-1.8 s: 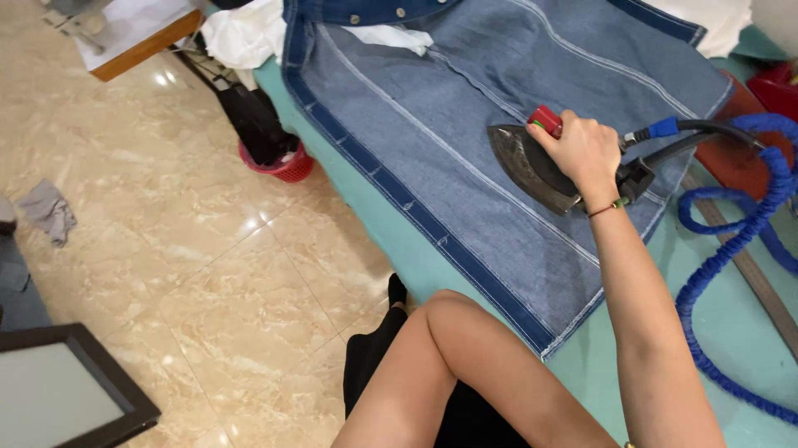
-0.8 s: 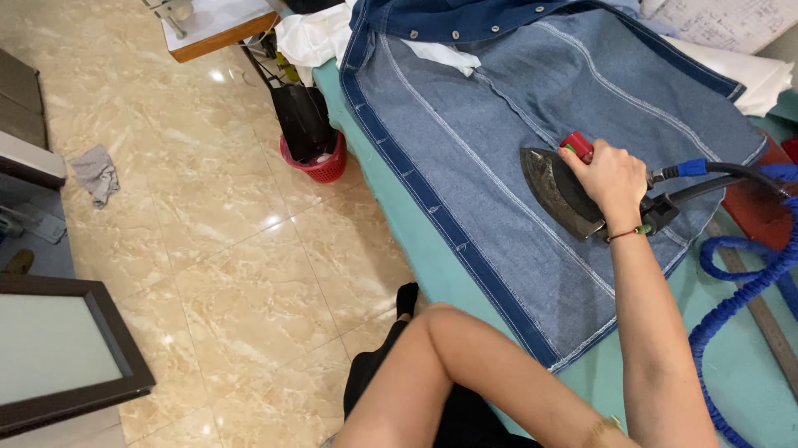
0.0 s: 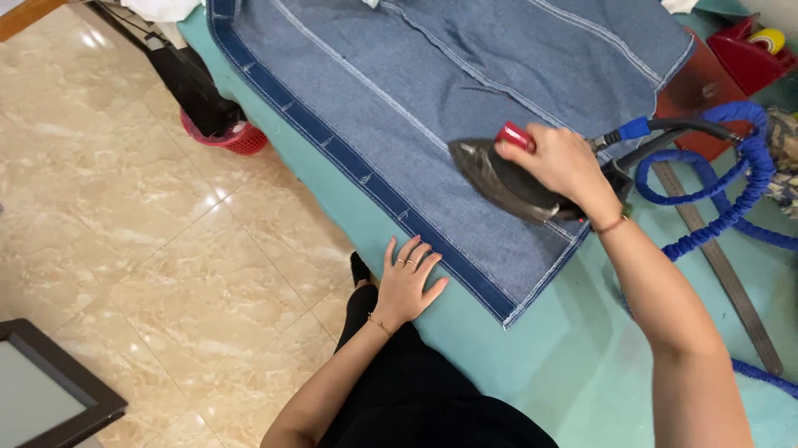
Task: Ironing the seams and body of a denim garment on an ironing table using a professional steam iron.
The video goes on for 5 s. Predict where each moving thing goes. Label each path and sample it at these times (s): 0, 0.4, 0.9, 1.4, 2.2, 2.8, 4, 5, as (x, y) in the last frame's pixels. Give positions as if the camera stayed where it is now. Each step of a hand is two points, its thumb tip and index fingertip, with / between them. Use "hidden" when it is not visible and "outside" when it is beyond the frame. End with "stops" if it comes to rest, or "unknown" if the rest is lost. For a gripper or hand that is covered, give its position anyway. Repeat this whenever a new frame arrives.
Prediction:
steam iron with red handle and blue hose: (524, 177) (519, 209) (461, 183) (400, 159) (337, 107) (339, 152) (364, 166) (442, 187)
left hand: (447, 279)/(438, 255) (447, 282)/(439, 260) (405, 237)/(398, 219) (325, 167)/(316, 152) (257, 107)/(249, 108) (251, 115)/(244, 106) (325, 214)/(335, 215) (398, 245)/(395, 254)
right hand: (498, 148)/(528, 150) (501, 213)/(527, 198) (435, 169)/(471, 171) (374, 140)/(410, 145) (302, 90)/(344, 90) (304, 134)/(345, 129) (331, 148)/(372, 146) (413, 166)/(454, 168)

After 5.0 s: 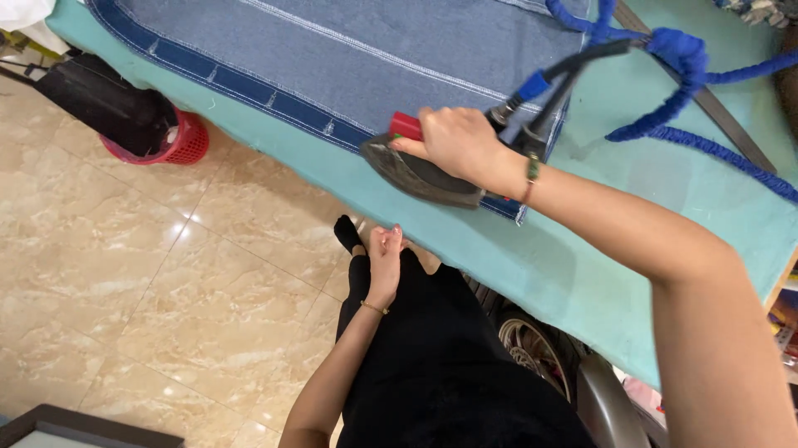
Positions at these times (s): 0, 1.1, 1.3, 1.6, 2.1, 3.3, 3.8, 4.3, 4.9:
steam iron with red handle and blue hose: (430, 162) (508, 201) (508, 202) (518, 205) (451, 155) (460, 192) (346, 192) (257, 192) (212, 142)
left hand: (397, 228)/(395, 237) (442, 240)/(434, 224) (443, 242)/(434, 227) (442, 239)/(432, 225) (438, 233)/(426, 219) (416, 237)/(405, 220) (313, 222)/(298, 209) (166, 187)/(144, 182) (252, 185)/(233, 169)
right hand: (394, 149)/(437, 136) (481, 204)/(514, 186) (482, 203)/(515, 185) (491, 201)/(525, 189) (417, 148)/(457, 138) (426, 184)/(462, 172) (309, 180)/(354, 171) (225, 185)/(271, 171) (184, 131)/(231, 121)

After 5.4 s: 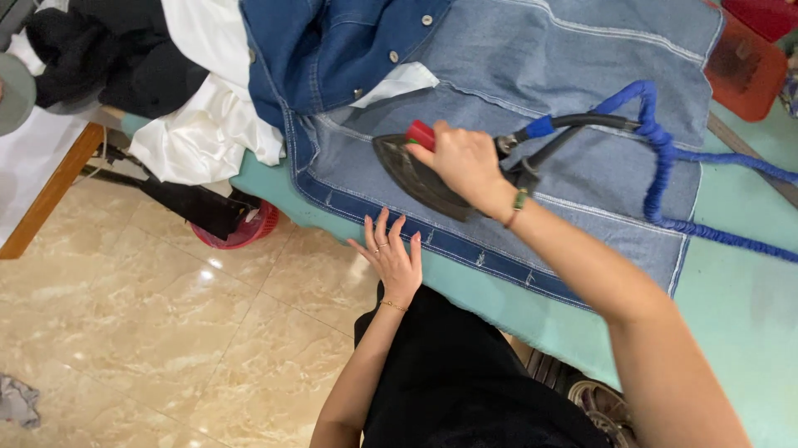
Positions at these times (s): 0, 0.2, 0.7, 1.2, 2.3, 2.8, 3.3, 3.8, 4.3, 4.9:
steam iron with red handle and blue hose: (435, 168) (487, 185) (519, 200) (527, 205) (648, 288) (780, 408) (776, 375) stops
blue buttoned denim garment: (474, 112) (474, 112) (474, 112) (474, 112) (474, 112) (474, 112) (474, 112) (489, 151) (469, 146) (442, 179)
left hand: (417, 235)/(403, 221) (414, 237)/(401, 223) (408, 237)/(397, 224) (481, 263)/(474, 245) (516, 275)/(508, 246) (507, 275)/(496, 246) (502, 272)/(493, 247) (354, 189)/(314, 169) (310, 134)/(284, 134) (246, 199)/(244, 201)
right hand: (407, 151)/(442, 146) (461, 170)/(497, 164) (497, 187)/(533, 182) (517, 195)/(549, 186) (649, 280)/(672, 268) outside (770, 362)/outside (700, 344)/(702, 336) (685, 340)/(680, 337) (676, 401)/(673, 401)

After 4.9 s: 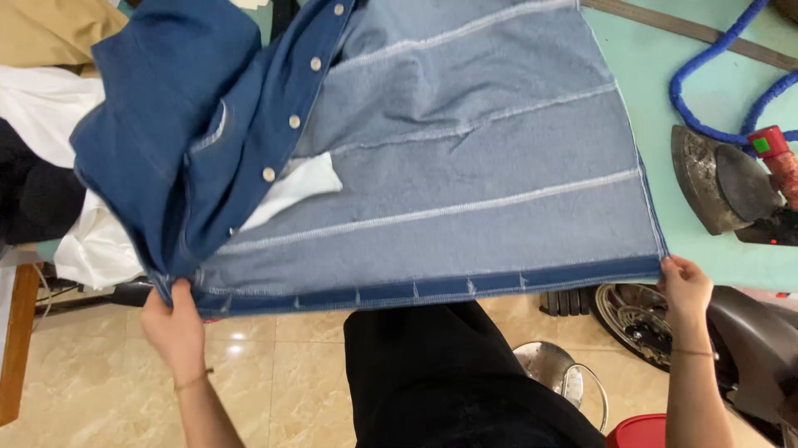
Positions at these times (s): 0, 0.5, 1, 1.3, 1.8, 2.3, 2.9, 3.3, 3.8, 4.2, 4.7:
blue buttoned denim garment: (368, 162) (366, 169) (384, 181) (386, 184) (387, 190) (381, 184) (378, 188) (376, 168) (376, 168) (393, 167) (397, 183)
left hand: (180, 278)/(181, 280) (354, 219)/(348, 201) (277, 199)/(273, 176) (235, 233)/(207, 180) (254, 205)/(241, 188) (237, 190)/(230, 186) (206, 169)/(209, 170) (383, 210)/(365, 176) (388, 206)/(365, 174) (399, 196)/(370, 166) (402, 159)/(387, 138)
right hand: (668, 256)/(666, 258) (566, 175)/(575, 158) (394, 166)/(380, 139) (391, 168)/(377, 137) (380, 157)/(364, 125) (373, 169)/(365, 124) (380, 192)/(370, 129) (384, 167)/(376, 123) (603, 38)/(604, 34) (611, 25)/(607, 27) (607, 33)/(621, 26)

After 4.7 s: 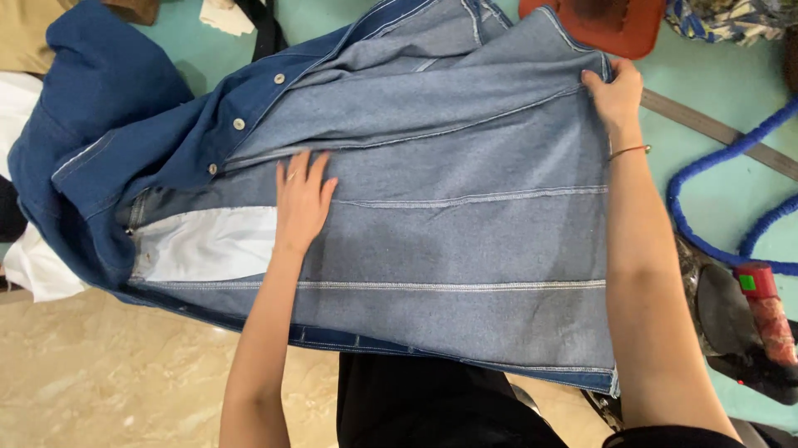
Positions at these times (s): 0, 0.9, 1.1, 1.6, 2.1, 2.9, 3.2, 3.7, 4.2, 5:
steam iron with red handle and blue hose: (743, 317) (743, 317) (743, 317) (743, 317) (743, 317) (743, 317) (743, 317) (751, 325) (680, 275) (657, 200)
blue buttoned denim garment: (337, 199) (308, 206) (308, 206) (293, 194) (281, 189) (353, 182) (379, 177) stops
left hand: (333, 179)/(320, 155) (340, 199)/(315, 158) (307, 237)/(291, 199) (226, 296)/(196, 272) (295, 283)/(278, 252) (555, 207)/(572, 169) (552, 205)/(570, 171) (558, 203)/(582, 172) (559, 199)/(573, 168) (525, 142)/(543, 114)
right hand: (587, 74)/(604, 68) (419, 175)/(421, 140) (435, 177)/(444, 143) (549, 333)/(589, 322) (556, 258)/(565, 262) (569, 213)/(580, 212) (638, 250)/(693, 227) (686, 274)/(713, 249) (637, 225)/(661, 224) (611, 161)/(640, 165)

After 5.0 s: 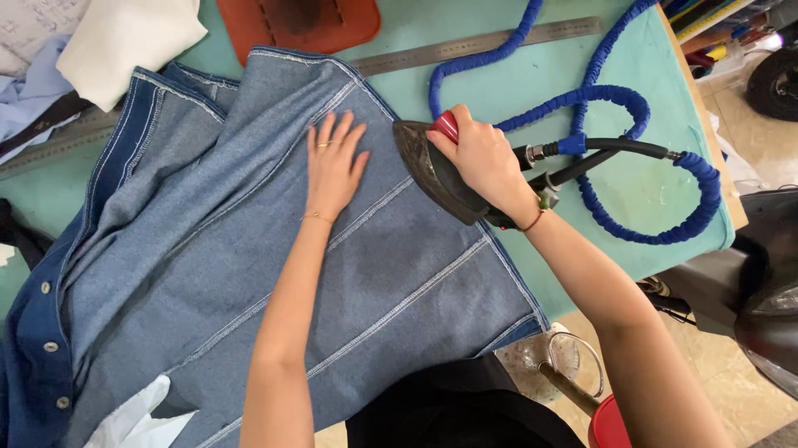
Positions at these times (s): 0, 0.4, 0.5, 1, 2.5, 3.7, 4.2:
steam iron with red handle and blue hose: (449, 169) (420, 147) (413, 146) (385, 157) (313, 179) (321, 233) (305, 258)
left hand: (368, 156)/(363, 127) (291, 203)/(261, 174) (263, 217)/(234, 187) (286, 226)/(263, 201) (451, 320)/(405, 287) (207, 343)/(154, 348) (174, 389)/(134, 396)
right hand: (430, 134)/(455, 120) (396, 107)/(426, 94) (388, 108)/(417, 94) (345, 163)/(359, 133) (268, 191)/(286, 159) (284, 264)/(294, 220) (265, 288)/(276, 243)

